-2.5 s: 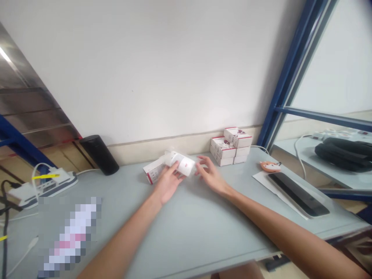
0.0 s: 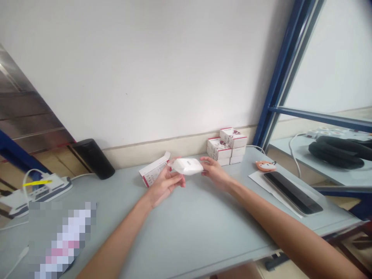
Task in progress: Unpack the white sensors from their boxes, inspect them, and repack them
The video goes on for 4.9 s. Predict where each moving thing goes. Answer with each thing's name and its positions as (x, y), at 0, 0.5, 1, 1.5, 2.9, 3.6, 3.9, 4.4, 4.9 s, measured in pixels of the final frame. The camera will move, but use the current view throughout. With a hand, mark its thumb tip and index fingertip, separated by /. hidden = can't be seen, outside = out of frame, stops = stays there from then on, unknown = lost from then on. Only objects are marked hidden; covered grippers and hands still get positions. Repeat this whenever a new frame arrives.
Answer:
white motion sensor in clear bag: (188, 166) (187, 167) (179, 175) (196, 153) (182, 154) (183, 155) (183, 157) (185, 163) (187, 168)
red and white sensor box: (153, 170) (153, 170) (153, 170) (164, 165) (187, 179) (188, 179) (187, 180) (188, 181) (188, 174)
left hand: (182, 176)/(181, 160) (179, 166)/(183, 172) (172, 163)/(177, 173) (166, 169)/(164, 159) (189, 177)/(168, 154) (187, 179)/(179, 166) (186, 179)/(179, 167) (186, 181)/(183, 166) (187, 181)/(178, 171)
right hand: (199, 166)/(200, 161) (202, 160)/(202, 155) (190, 177)/(189, 157) (199, 159)/(202, 153) (193, 168)/(191, 167) (195, 168)/(190, 166) (193, 169)/(190, 165) (198, 166)/(193, 160) (216, 148)/(213, 147)

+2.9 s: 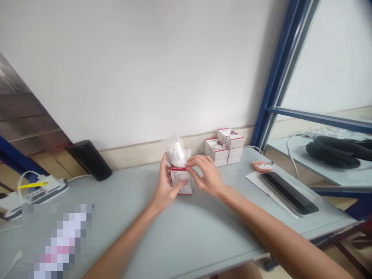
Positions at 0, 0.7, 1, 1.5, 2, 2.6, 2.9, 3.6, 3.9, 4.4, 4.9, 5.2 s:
white motion sensor in clear bag: (178, 156) (179, 156) (180, 159) (182, 164) (184, 169) (183, 169) (182, 169) hidden hidden hidden hidden hidden
red and white sensor box: (181, 181) (182, 181) (182, 182) (183, 182) (184, 176) (180, 176) (182, 175) (181, 174) (183, 172) (182, 171) (183, 180) (184, 181)
left hand: (185, 179)/(165, 155) (183, 180)/(176, 167) (183, 181)/(176, 168) (183, 182)/(179, 168) (183, 182)/(174, 173) (183, 181)/(181, 171) (179, 180)/(181, 170) (183, 182)/(184, 171) (184, 183)/(189, 174) (184, 182)/(188, 172) (185, 180)/(169, 164) (184, 181)/(183, 166)
right hand: (189, 169)/(187, 168) (191, 170)/(186, 167) (190, 171)/(186, 166) (194, 167)/(189, 161) (212, 149)/(210, 148) (191, 171)/(184, 166) (218, 148)/(218, 142) (197, 162)/(189, 163) (194, 163)/(191, 162) (190, 165)/(196, 167) (192, 166)/(190, 162) (190, 165)/(191, 159)

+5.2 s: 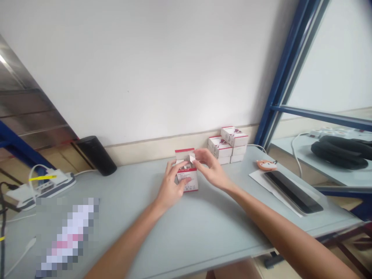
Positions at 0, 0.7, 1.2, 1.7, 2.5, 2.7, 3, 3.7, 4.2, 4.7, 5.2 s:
red and white sensor box: (188, 177) (186, 176) (186, 177) (186, 180) (185, 180) (186, 179) (181, 168) (164, 164) (160, 162) stops
red and white sensor box: (220, 146) (220, 146) (220, 146) (220, 146) (220, 146) (220, 146) (220, 146) (220, 146) (214, 149) (184, 176) (197, 179)
left hand: (187, 177)/(187, 163) (189, 179)/(189, 162) (189, 178)/(189, 163) (190, 178)/(181, 154) (189, 176)/(183, 165) (188, 175)/(183, 164) (174, 164)/(170, 159) (168, 172)/(169, 161) (169, 170)/(174, 165) (192, 176)/(183, 160) (200, 192)/(200, 177)
right hand: (195, 162)/(195, 156) (193, 163)/(192, 155) (197, 162)/(192, 157) (191, 164)/(192, 156) (193, 168)/(190, 168) (192, 170)/(188, 165) (186, 180)/(189, 159) (199, 165)/(194, 157) (215, 152)/(211, 148) (192, 169)/(189, 160) (200, 156)/(196, 160)

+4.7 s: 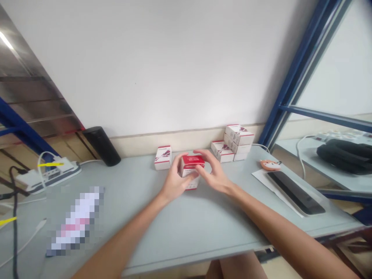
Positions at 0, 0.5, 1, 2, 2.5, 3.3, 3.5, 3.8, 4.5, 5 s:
red and white sensor box: (191, 170) (204, 174) (191, 176) (196, 174) (195, 174) (184, 163) (185, 162) (182, 164) (190, 169) (188, 173)
left hand: (197, 170)/(188, 155) (203, 187)/(205, 172) (196, 175)/(187, 165) (196, 173)/(188, 169) (188, 174)/(185, 170) (187, 171)/(189, 169) (184, 168)/(186, 165) (182, 166)/(182, 161) (191, 176)/(198, 181) (194, 179)/(206, 176)
right hand: (197, 164)/(193, 155) (206, 151)/(201, 155) (201, 165)/(197, 159) (198, 165)/(197, 163) (228, 149)/(225, 149) (212, 155)/(201, 154) (225, 145)/(221, 142) (228, 150)/(225, 148) (201, 163)/(197, 163) (198, 162)/(197, 162)

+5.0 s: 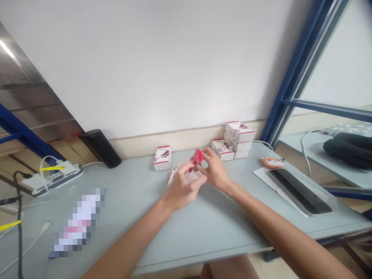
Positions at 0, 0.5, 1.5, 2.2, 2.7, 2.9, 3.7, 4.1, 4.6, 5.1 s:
red and white sensor box: (185, 174) (189, 166) (206, 175) stops
white motion sensor with antenna: hidden (219, 146) (204, 177) (184, 164) (189, 171) (192, 174) (197, 183) (197, 181) (196, 180) (185, 166)
clear plastic bag: hidden (217, 148) (204, 171) hidden hidden hidden hidden hidden hidden hidden
left hand: (193, 179)/(204, 176) (186, 176)/(193, 159) (191, 166)/(205, 167) (179, 158)/(192, 159) (182, 167)/(193, 161) (185, 169)/(195, 169) (191, 174)/(206, 180) (190, 174)/(204, 174) (189, 173)/(202, 170) (177, 156)/(191, 162)
right hand: (197, 162)/(195, 162) (237, 134)/(234, 133) (208, 146)/(209, 156) (201, 157)/(198, 145) (200, 151)/(199, 162) (213, 140)/(210, 147) (275, 121)/(260, 124) (270, 126)/(263, 116) (244, 131)/(247, 123) (207, 157)/(200, 147)

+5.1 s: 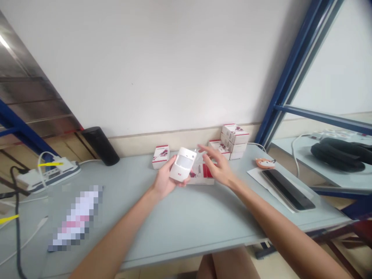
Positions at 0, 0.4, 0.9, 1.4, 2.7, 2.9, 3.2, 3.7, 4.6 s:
white motion sensor with antenna: (183, 165) (170, 158) (185, 169) (185, 169) (183, 156) (183, 155) (184, 156) (183, 157) (176, 156)
clear plastic bag: hidden hidden (201, 141) (201, 140) (186, 141) (184, 142) (183, 146) (183, 151) (172, 155)
left hand: (176, 156)/(189, 161) (165, 153)/(176, 156) (180, 160)/(190, 166) (179, 159)/(191, 167) (179, 160)/(177, 150) (183, 162)/(180, 154) (185, 167)/(181, 152) (186, 168)/(177, 151) (174, 154)/(179, 151)
right hand: (204, 157)/(198, 147) (202, 151)/(200, 153) (204, 142)/(200, 143) (203, 145)/(203, 145) (186, 159)/(184, 152) (187, 161)/(184, 151) (189, 160)/(184, 154) (188, 167)/(183, 162) (187, 155)/(189, 155)

